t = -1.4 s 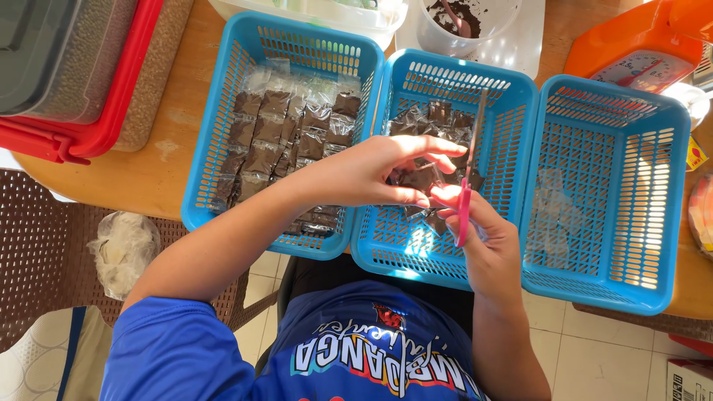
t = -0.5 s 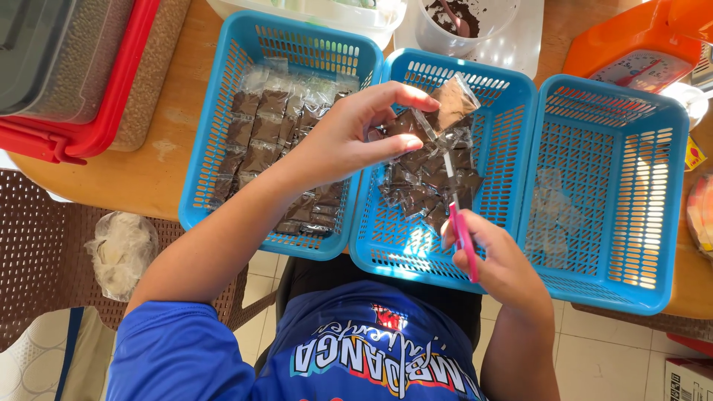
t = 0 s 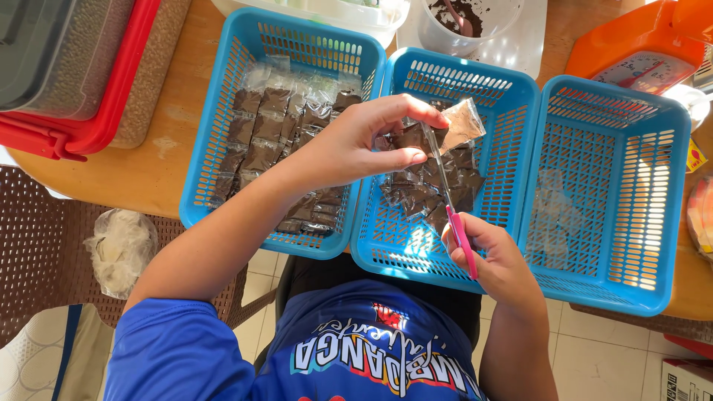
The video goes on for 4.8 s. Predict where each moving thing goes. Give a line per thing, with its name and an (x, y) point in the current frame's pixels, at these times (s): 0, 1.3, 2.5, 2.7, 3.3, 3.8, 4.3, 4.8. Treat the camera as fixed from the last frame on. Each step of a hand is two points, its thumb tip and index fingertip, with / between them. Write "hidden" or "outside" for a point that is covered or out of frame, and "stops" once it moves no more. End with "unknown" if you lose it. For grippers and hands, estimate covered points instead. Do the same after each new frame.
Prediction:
pink-handled scissors: (449, 205) (446, 205) (467, 197) (491, 189) (521, 183) (448, 207) stops
strip of brown powder sachets: (429, 131) (427, 143) (423, 166) (428, 179) (448, 174) (441, 127) (441, 139) (442, 141)
left hand: (421, 154)/(443, 123) (425, 161)/(449, 131) (431, 182)/(458, 110) (429, 195)/(466, 131) (431, 194)/(447, 180) (421, 155)/(441, 122) (423, 163)/(448, 130) (421, 169)/(447, 135)
right hand: (445, 249)/(448, 256) (443, 245)/(452, 261) (451, 250)/(437, 235) (458, 235)/(446, 203) (490, 221)/(478, 182) (445, 263)/(437, 248) (444, 256)/(452, 262) (444, 251)/(459, 264)

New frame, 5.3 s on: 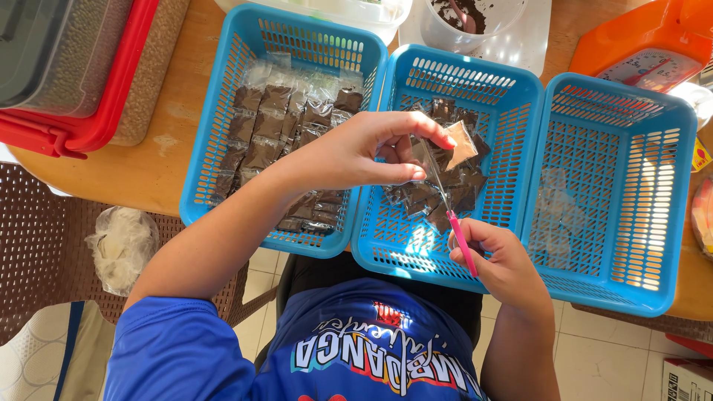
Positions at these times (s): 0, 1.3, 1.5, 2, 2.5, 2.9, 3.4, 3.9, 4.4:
pink-handled scissors: (448, 208) (623, 193) (600, 198) (591, 197) (610, 204) (513, 202) (526, 166) (496, 201) (452, 205)
strip of brown powder sachets: (341, 128) (341, 128) (341, 128) (328, 157) (334, 152) (413, 177) (431, 186) (421, 136) (412, 133)
left hand: (421, 175)/(447, 143) (360, 104)/(371, 54) (318, 145)/(317, 134) (319, 184)/(334, 175) (338, 162)/(324, 149) (434, 186)/(429, 166) (444, 200)/(453, 183) (426, 139)/(445, 117) (426, 142)/(445, 113)
right hand: (444, 246)/(459, 263) (596, 212)/(597, 203) (588, 227)/(583, 226) (581, 227)/(584, 226) (585, 229)/(576, 219) (496, 244)/(467, 215) (506, 202)/(484, 185) (487, 261)/(459, 225) (452, 252)/(439, 255)

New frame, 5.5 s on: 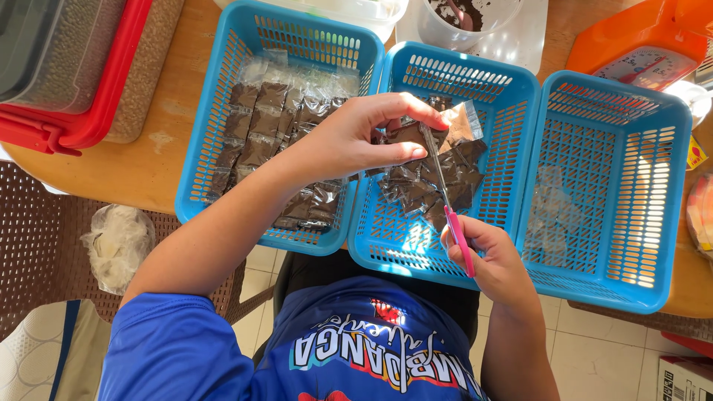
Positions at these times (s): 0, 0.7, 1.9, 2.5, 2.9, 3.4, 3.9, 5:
pink-handled scissors: (447, 204) (447, 205) (471, 199) (513, 171) (519, 177) (441, 209) (444, 204) (444, 204)
strip of brown powder sachets: (408, 137) (407, 137) (412, 152) (426, 172) (425, 150) (418, 129) (417, 136) (416, 144)
left hand: (425, 149)/(444, 119) (422, 151)/(442, 124) (432, 168)/(454, 113) (427, 194)/(445, 155) (428, 163)/(440, 150) (424, 148)/(439, 118) (426, 154)/(445, 121) (427, 164)/(446, 130)
right hand: (443, 245)/(450, 258) (441, 243)/(455, 265) (458, 232)/(462, 254) (496, 207)/(467, 191) (493, 217)/(473, 203) (440, 261)/(428, 249) (440, 247)/(444, 256) (437, 243)/(449, 262)

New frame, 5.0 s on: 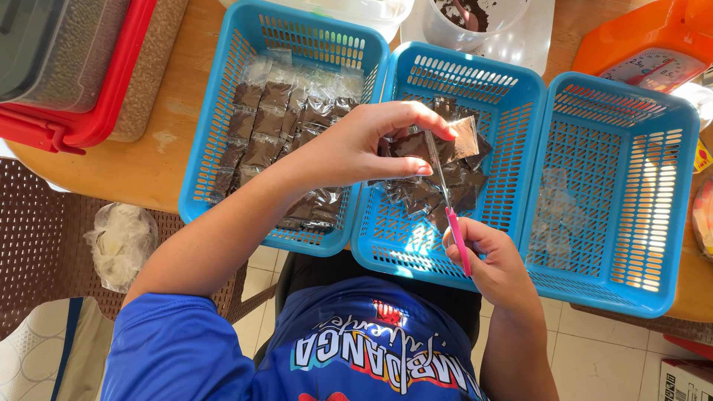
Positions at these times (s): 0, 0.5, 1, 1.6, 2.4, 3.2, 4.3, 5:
pink-handled scissors: (448, 205) (455, 205) (484, 187) (511, 180) (452, 203) (451, 204) (474, 195) (505, 181)
strip of brown powder sachets: (421, 145) (413, 148) (428, 177) (437, 148) (429, 134) (428, 137) (418, 153) (442, 172)
left hand: (432, 166)/(452, 131) (430, 167)/(454, 115) (438, 207)/(469, 146) (436, 167)/(451, 147) (431, 155)/(447, 124) (431, 153)/(452, 115) (439, 175)/(465, 110) (431, 191)/(447, 174)
right hand: (441, 244)/(452, 263) (445, 241)/(452, 259) (460, 225)/(448, 199) (478, 216)/(473, 199) (445, 249)/(448, 256) (445, 244)/(457, 264) (458, 232)/(455, 240) (482, 213)/(473, 188)

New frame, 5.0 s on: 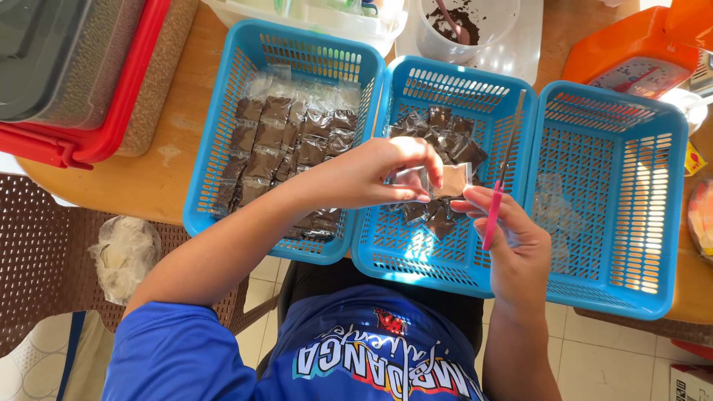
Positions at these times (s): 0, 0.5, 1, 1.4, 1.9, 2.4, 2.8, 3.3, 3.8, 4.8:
pink-handled scissors: (498, 187) (502, 195) (446, 214) (447, 215) (447, 215) (446, 214) (449, 214) (486, 194) (627, 193) (614, 204)
strip of brown powder sachets: (437, 179) (440, 133) (436, 143) (437, 151) (437, 149) (437, 155) (428, 153) (427, 185) hidden hidden
strip of brown powder sachets: (269, 135) (269, 135) (269, 135) (269, 135) (269, 135) (269, 135) (269, 135) (269, 135) (293, 141) (345, 153)
left hand: (427, 198)/(442, 181) (419, 157)/(438, 139) (419, 165)/(441, 140) (417, 170)/(440, 146) (416, 169)/(438, 148) (417, 176)/(441, 154) (419, 174)/(443, 141) (431, 196)/(460, 144) (340, 150)/(348, 131) (357, 165)/(360, 149)
right hand: (477, 219)/(468, 194) (494, 248)/(461, 216) (442, 261)/(449, 266) (444, 260)/(454, 269) (446, 254)/(457, 271) (443, 250)/(457, 271) (445, 249)/(458, 269) (464, 235)/(452, 210) (598, 213)/(598, 199) (585, 226)/(574, 227)

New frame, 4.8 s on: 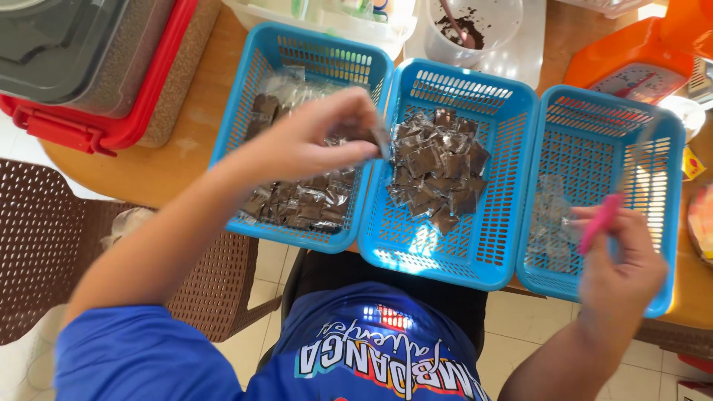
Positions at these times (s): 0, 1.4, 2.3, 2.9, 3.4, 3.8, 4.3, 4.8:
pink-handled scissors: (616, 196) (448, 206) (449, 206) (449, 205) (451, 204) (495, 184) (511, 175) (487, 190)
strip of brown powder sachets: (362, 139) (416, 143) (414, 142) (413, 148) (409, 152) (420, 171) (429, 172) (424, 144)
left hand: (374, 150)/(376, 136) (427, 156)/(447, 127) (427, 160)/(448, 127) (431, 165)/(453, 131) (433, 176)/(455, 136) (434, 195)/(470, 134) (431, 183)/(450, 150) (427, 148)/(443, 129)
right hand: (588, 218)/(578, 219) (447, 244)/(449, 255) (446, 238)/(456, 259) (444, 238)/(457, 259) (445, 237)/(458, 260) (471, 219)/(449, 197) (491, 208)/(471, 183) (471, 244)/(462, 211)

